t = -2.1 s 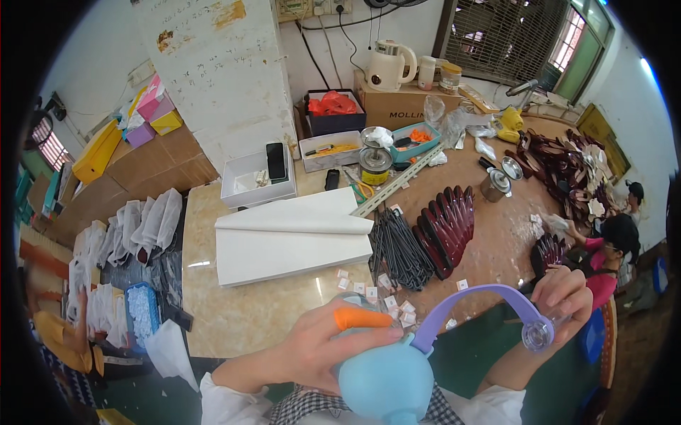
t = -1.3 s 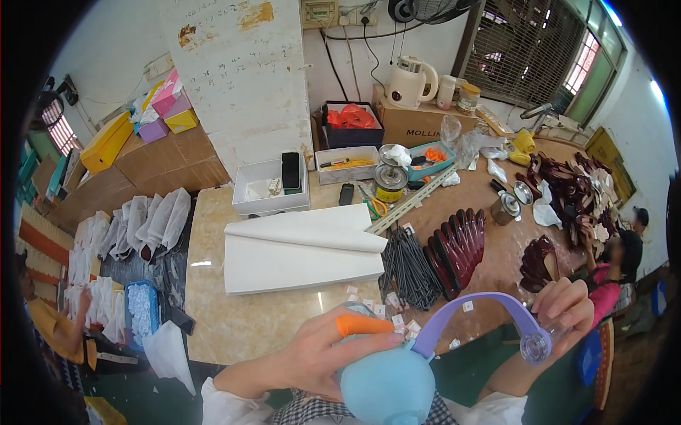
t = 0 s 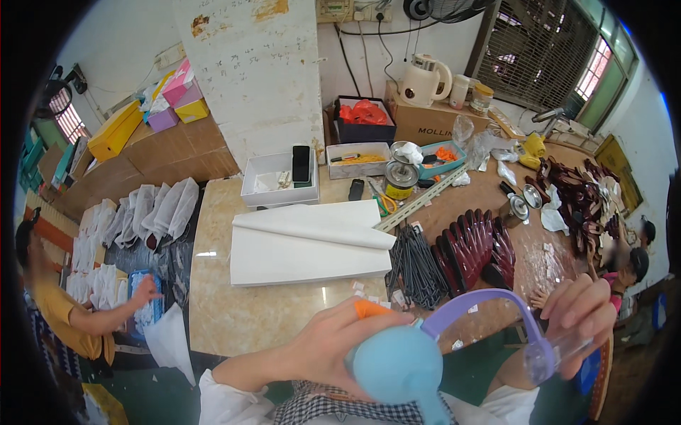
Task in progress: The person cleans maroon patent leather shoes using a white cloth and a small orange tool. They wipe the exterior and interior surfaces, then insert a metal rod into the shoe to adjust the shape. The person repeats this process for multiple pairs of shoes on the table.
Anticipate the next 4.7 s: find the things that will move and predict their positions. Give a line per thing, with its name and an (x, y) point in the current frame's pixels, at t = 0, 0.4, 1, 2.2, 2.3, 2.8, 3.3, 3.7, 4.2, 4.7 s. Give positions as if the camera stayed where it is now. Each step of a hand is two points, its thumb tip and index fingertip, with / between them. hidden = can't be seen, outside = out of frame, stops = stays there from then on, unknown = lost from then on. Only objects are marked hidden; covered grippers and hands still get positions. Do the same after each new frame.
light blue water bottle with purple strap: (396, 363) (371, 334) (315, 253) (252, 158) (252, 163) stops
left hand: (381, 387)/(403, 315) (372, 365)/(377, 295) (328, 288)/(312, 237) (265, 163)/(241, 153) (265, 166)/(241, 157) (297, 218)/(300, 208) (312, 318)/(347, 290) (316, 315)/(352, 303) (300, 390)/(298, 392) (281, 358)/(278, 362)
right hand: (547, 377)/(561, 334) (408, 356)/(411, 333) (335, 253)/(326, 218) (361, 254)/(358, 243) (374, 276)/(371, 266) (367, 297)/(363, 290) (333, 318)/(315, 318) (358, 345)/(345, 328) (353, 353)/(352, 350) (342, 324)/(344, 324)

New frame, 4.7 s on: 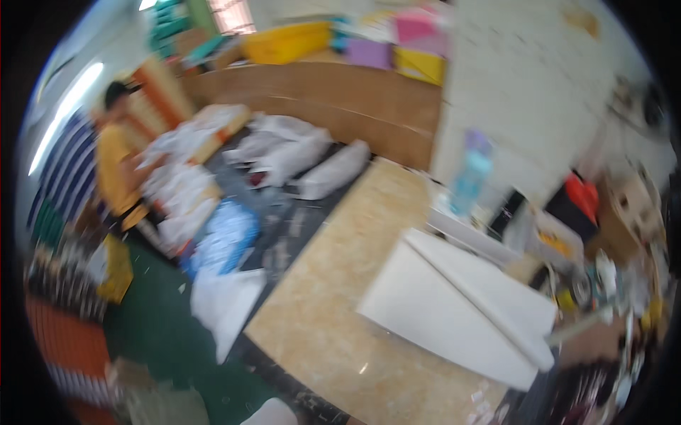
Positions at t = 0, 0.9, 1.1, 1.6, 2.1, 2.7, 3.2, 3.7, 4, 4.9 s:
maroon patent leather shoe: hidden hidden hidden hidden hidden hidden hidden (598, 422) outside (398, 412)
maroon patent leather shoe: hidden hidden hidden hidden hidden hidden hidden (590, 407) outside (424, 413)
left hand: (338, 383)/(331, 382) (335, 376)/(327, 374) (305, 396)/(299, 390) outside (388, 415)/(401, 413) (390, 394)/(394, 395) (381, 371)/(382, 380) (495, 421)/(509, 390) (456, 414)/(469, 392) (396, 387)/(384, 369)
right hand: (429, 396)/(428, 394) outside outside (440, 424)/(456, 409) outside (554, 424)/(560, 416) (585, 382)/(595, 373) outside outside outside/(443, 415)

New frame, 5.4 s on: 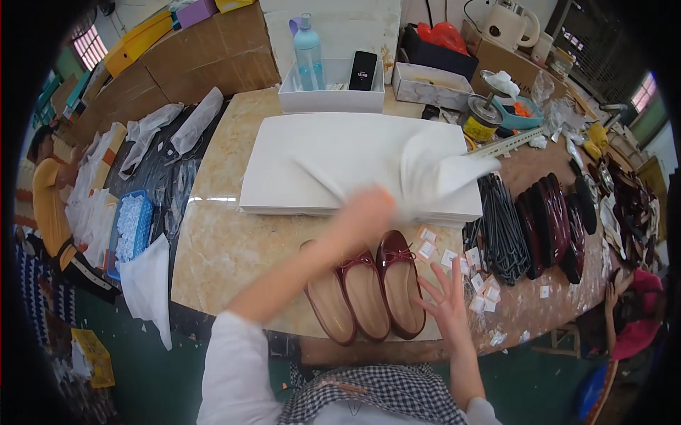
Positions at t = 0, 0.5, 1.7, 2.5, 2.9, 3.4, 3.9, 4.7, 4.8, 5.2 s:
maroon patent leather shoe: (329, 297) (329, 297) (329, 297) (329, 297) (329, 297) (329, 297) (329, 297) (311, 280) (317, 287) (318, 291)
maroon patent leather shoe: (364, 292) (364, 292) (364, 292) (364, 292) (354, 288) (356, 277) stops
white tissue paper sheet: (426, 175) (379, 315) (393, 266) stops
white tissue paper sheet: hidden (354, 170) (346, 164) (385, 266) (351, 274) (354, 269) stops
white tissue paper sheet: hidden hidden hidden (341, 170) (341, 170) (344, 163) (391, 327) (309, 286) (313, 278) (310, 275)
left hand: (380, 231)/(380, 223) (372, 288)/(367, 262) (346, 161)/(343, 141) (372, 307)/(369, 301) (394, 340)/(378, 340) (350, 161)/(345, 135) (371, 316)/(366, 304) (359, 336)/(352, 334) (356, 336)/(348, 337) (302, 309)/(292, 289)
right hand: (432, 293)/(438, 262) (378, 345)/(385, 298) (438, 287)/(444, 261) (379, 289)/(375, 268) (355, 282)/(352, 253) (391, 299)/(392, 271) (383, 299)/(378, 279) (316, 289)/(313, 274) (315, 277)/(312, 252) (471, 233)/(473, 224)

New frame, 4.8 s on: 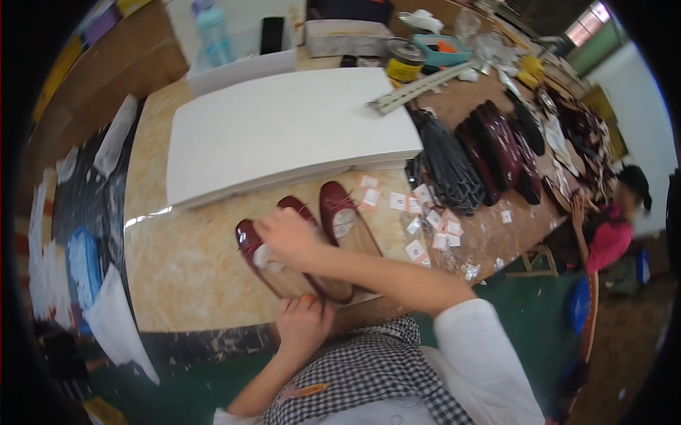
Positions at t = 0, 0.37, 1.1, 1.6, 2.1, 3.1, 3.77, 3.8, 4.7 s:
maroon patent leather shoe: (271, 266) (275, 270) (268, 230) (279, 244) (221, 261) (120, 223) stops
maroon patent leather shoe: (305, 228) (305, 228) (305, 228) (305, 228) (305, 228) (286, 231) (134, 191) stops
maroon patent leather shoe: (348, 225) (348, 225) (348, 225) (348, 225) (348, 225) (348, 225) (348, 225) (356, 235) (304, 236)
white tissue paper sheet: (344, 222) (344, 222) (344, 222) (344, 222) (344, 222) (344, 222) (344, 222) (345, 222) (294, 215)
white tissue paper sheet: (303, 236) (303, 236) (303, 236) (303, 236) (303, 236) (282, 214) hidden hidden hidden
white tissue paper sheet: (265, 257) (261, 255) (260, 206) (268, 220) hidden hidden hidden hidden hidden
thin dark support rod: hidden hidden (314, 243) (291, 235) (225, 274) (213, 288) stops
thin dark support rod: hidden hidden hidden hidden hidden (309, 229) (257, 276) stops
left hand: (326, 306)/(318, 309) (263, 292)/(247, 275) (248, 250)/(267, 233) (251, 269)/(274, 243) (238, 279)/(215, 263) (277, 255)/(279, 233) (323, 257)/(297, 226) (333, 252)/(311, 222) (296, 258)/(292, 231)
right hand: (267, 256)/(257, 230) (416, 174)/(417, 165) (351, 276)/(337, 254) (306, 259)/(298, 239) (435, 181)/(438, 175) (334, 257)/(325, 241) (443, 177)/(449, 178) (444, 176)/(450, 178) (338, 259)/(333, 232)

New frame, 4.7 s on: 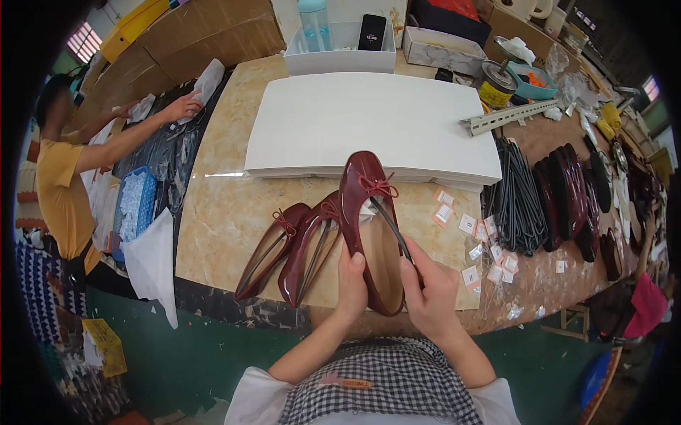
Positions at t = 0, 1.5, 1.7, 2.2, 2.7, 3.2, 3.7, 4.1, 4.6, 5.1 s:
maroon patent leather shoe: (372, 234) (227, 150) stops
maroon patent leather shoe: hidden (573, 174) (470, 168) (329, 252) stops
maroon patent leather shoe: hidden (580, 173) (508, 176) (385, 227) (381, 257) stops
maroon patent leather shoe: hidden (552, 180) (424, 207) (376, 258) (419, 248) (421, 235) (420, 246) (420, 252) (415, 246) (415, 246)
white tissue paper sheet: (370, 121) (370, 121) (370, 121) (370, 121) (364, 124) (431, 320) (420, 267) (413, 238) (417, 233) (417, 233)
white tissue paper sheet: hidden hidden hidden hidden hidden (376, 125) (376, 125) (376, 125) (364, 123) (384, 260)
left hand: (359, 252)/(361, 226) (334, 190)/(340, 156) (414, 255)/(411, 220) (322, 251)/(297, 229) (369, 120)/(363, 94) (414, 299)/(417, 288) (434, 317)/(423, 312) (436, 322)/(419, 319) (373, 137)/(368, 123) (371, 246)/(371, 232)
right hand: (401, 264)/(404, 237) (551, 211)/(586, 187) (450, 260)/(501, 215) (396, 265)/(398, 247) (406, 288)/(417, 257) (428, 290)/(420, 256) (429, 261)/(425, 244) (419, 237)/(428, 212) (446, 260)/(453, 232) (407, 288)/(415, 238)

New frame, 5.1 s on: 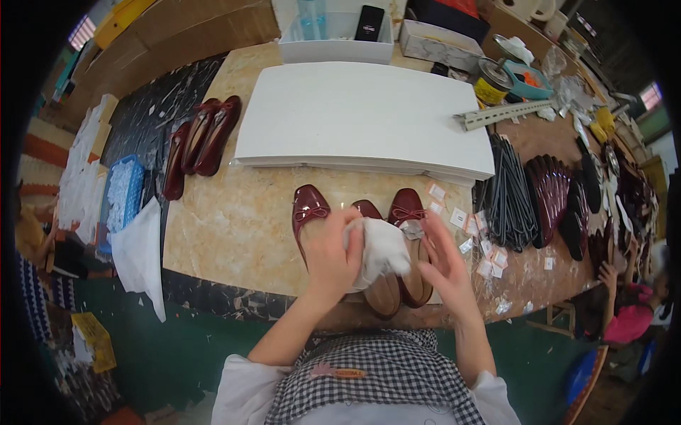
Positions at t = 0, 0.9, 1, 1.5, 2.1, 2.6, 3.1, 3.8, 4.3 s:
maroon patent leather shoe: (312, 221) (312, 221) (312, 221) (312, 221) (312, 221) (312, 222) (318, 238) (333, 202) (345, 220)
maroon patent leather shoe: (377, 266) (367, 249) (370, 249) (372, 246) (372, 246) (372, 246) (372, 246) (372, 246) hidden
white tissue paper sheet: (380, 251) (368, 243) (366, 236) (370, 232) (370, 232) (370, 232) (370, 232) (370, 232) hidden
white tissue paper sheet: (364, 115) (364, 115) (364, 115) (362, 112) (337, 248) (310, 215) (308, 219) (331, 174) (343, 184)
thin dark support rod: hidden hidden hidden hidden hidden hidden hidden (439, 256) (366, 209)
left hand: (367, 236)/(367, 222) (402, 317)/(387, 315) (402, 316)/(386, 315) (373, 114)/(366, 93) (327, 225)/(317, 200) (365, 294)/(352, 286) (309, 264)/(296, 245) (307, 216)/(333, 203) (316, 241)/(334, 213)
right hand: (402, 280)/(412, 230) (373, 243)/(379, 207) (369, 234)/(374, 202) (417, 260)/(420, 234) (359, 268)/(357, 214) (312, 229)/(312, 220) (434, 197)/(435, 187) (434, 250)/(438, 233) (379, 242)/(379, 222)

